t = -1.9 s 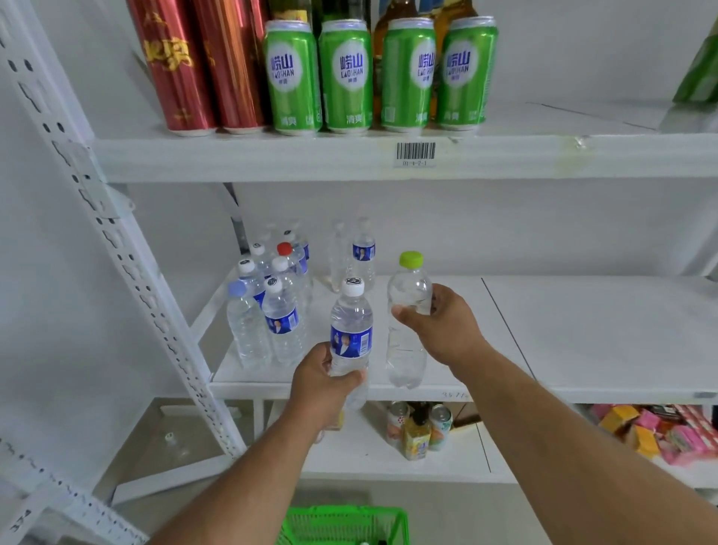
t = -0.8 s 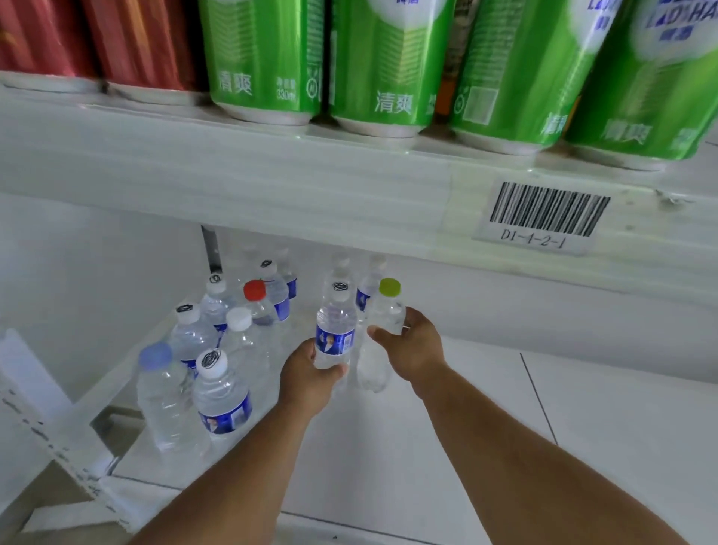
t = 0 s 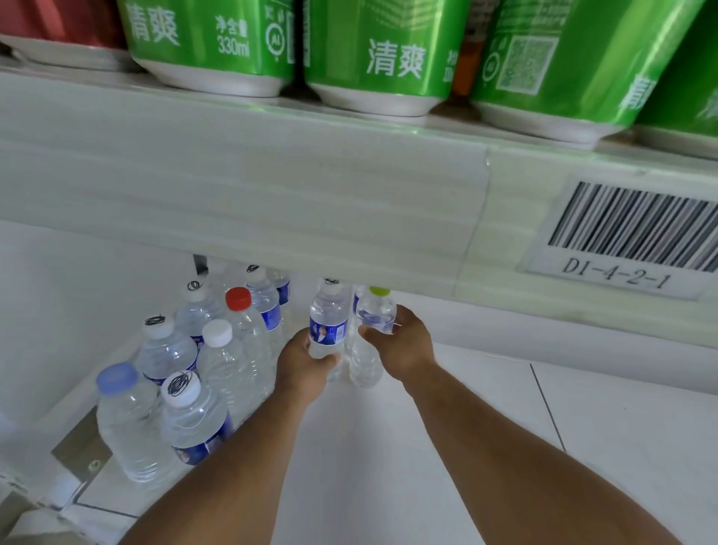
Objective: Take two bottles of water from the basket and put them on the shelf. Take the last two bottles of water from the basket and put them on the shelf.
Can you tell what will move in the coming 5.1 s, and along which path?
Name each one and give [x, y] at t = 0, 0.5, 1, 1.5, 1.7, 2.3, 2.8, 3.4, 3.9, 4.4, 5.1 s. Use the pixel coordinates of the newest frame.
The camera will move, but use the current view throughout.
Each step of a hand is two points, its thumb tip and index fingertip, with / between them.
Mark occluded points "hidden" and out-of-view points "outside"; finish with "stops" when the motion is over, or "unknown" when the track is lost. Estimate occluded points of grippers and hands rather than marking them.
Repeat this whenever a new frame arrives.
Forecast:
clear water bottle with green cap: [371, 334] [372, 331] [374, 316] stops
left hand: [339, 355]/[326, 336] [338, 362]/[316, 336] [334, 412]/[309, 369] outside/[309, 470] outside outside outside outside outside outside outside
right hand: [366, 330]/[373, 326] [360, 333]/[373, 322] [364, 381]/[398, 363] outside/[388, 496] outside outside outside outside outside outside outside

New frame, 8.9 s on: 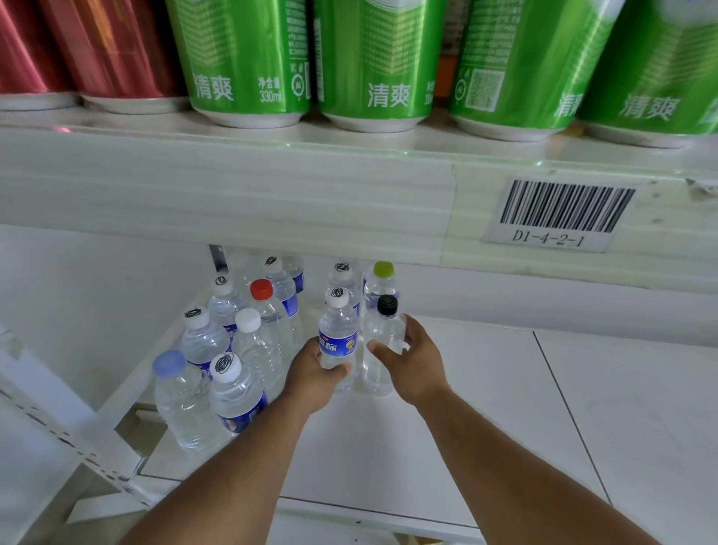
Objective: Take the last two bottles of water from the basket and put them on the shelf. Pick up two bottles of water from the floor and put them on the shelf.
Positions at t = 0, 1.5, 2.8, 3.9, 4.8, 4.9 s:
left hand: [351, 364]/[335, 339] outside outside outside outside outside
right hand: [371, 345]/[386, 323] outside outside outside outside outside

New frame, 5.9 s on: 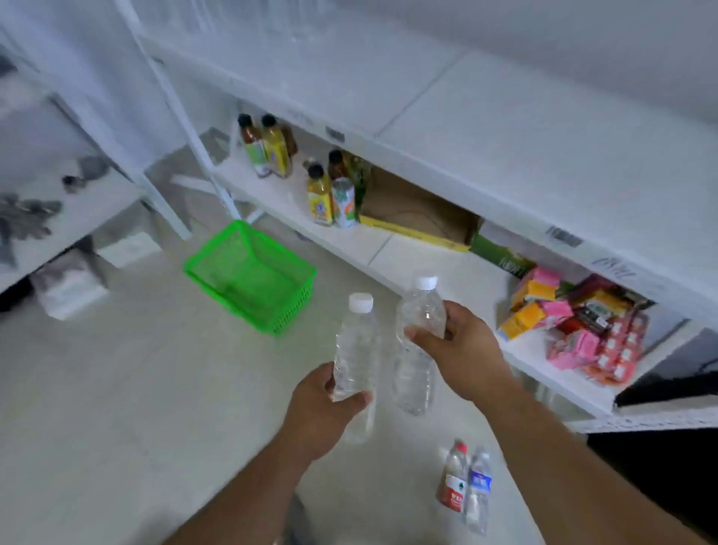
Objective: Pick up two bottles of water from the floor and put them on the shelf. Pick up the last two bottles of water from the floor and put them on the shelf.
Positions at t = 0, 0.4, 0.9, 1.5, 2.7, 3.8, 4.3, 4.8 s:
unlabelled water bottle with white cap: [357, 365] [78, 218] outside outside outside outside stops
unlabelled water bottle with white cap: [418, 345] [196, 135] outside outside outside outside stops
left hand: [370, 398]/[363, 379] [121, 273]/[104, 241] outside [113, 6]/outside outside outside [204, 20]/[223, 5] [204, 62]/[236, 40]
right hand: [410, 330]/[418, 317] [142, 82]/[184, 52] outside outside outside outside outside [217, 54]/[271, 47]

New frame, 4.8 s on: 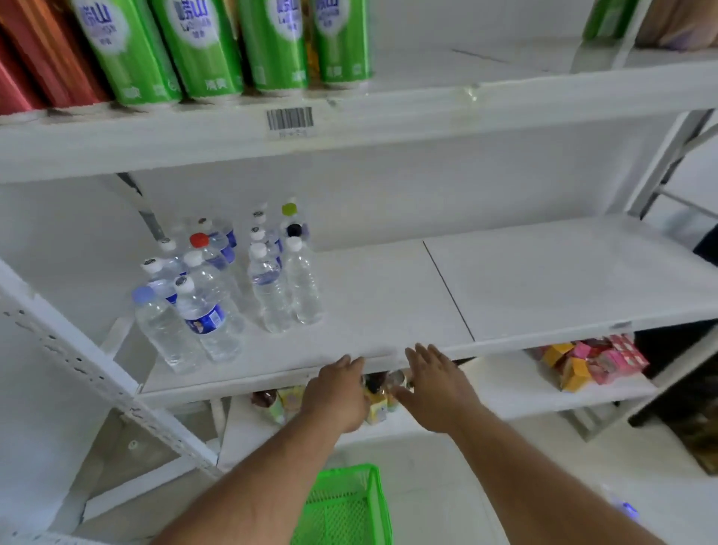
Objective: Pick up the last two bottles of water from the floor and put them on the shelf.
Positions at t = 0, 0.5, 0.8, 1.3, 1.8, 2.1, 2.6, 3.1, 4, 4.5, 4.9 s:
red-label water bottle with red cap: hidden [621, 540] [621, 540] [621, 540] [621, 540] [621, 540] [621, 540] [621, 540] [621, 540] [619, 538] [647, 516]
blue-label water bottle with white cap: [626, 509] [626, 509] [626, 509] [626, 509] [626, 509] [626, 509] [626, 509] [626, 509] [626, 509] [634, 522] [665, 490]
left hand: [367, 392]/[363, 352] [530, 479]/[528, 425] outside/[603, 492] outside outside outside outside outside [650, 536]/[629, 535] [637, 543]/[626, 542] [672, 521]/[652, 517]
right hand: [392, 380]/[409, 342] [564, 503]/[595, 459] outside outside outside outside outside outside [647, 511]/[648, 504] [626, 514]/[633, 512] [660, 482]/[663, 481]

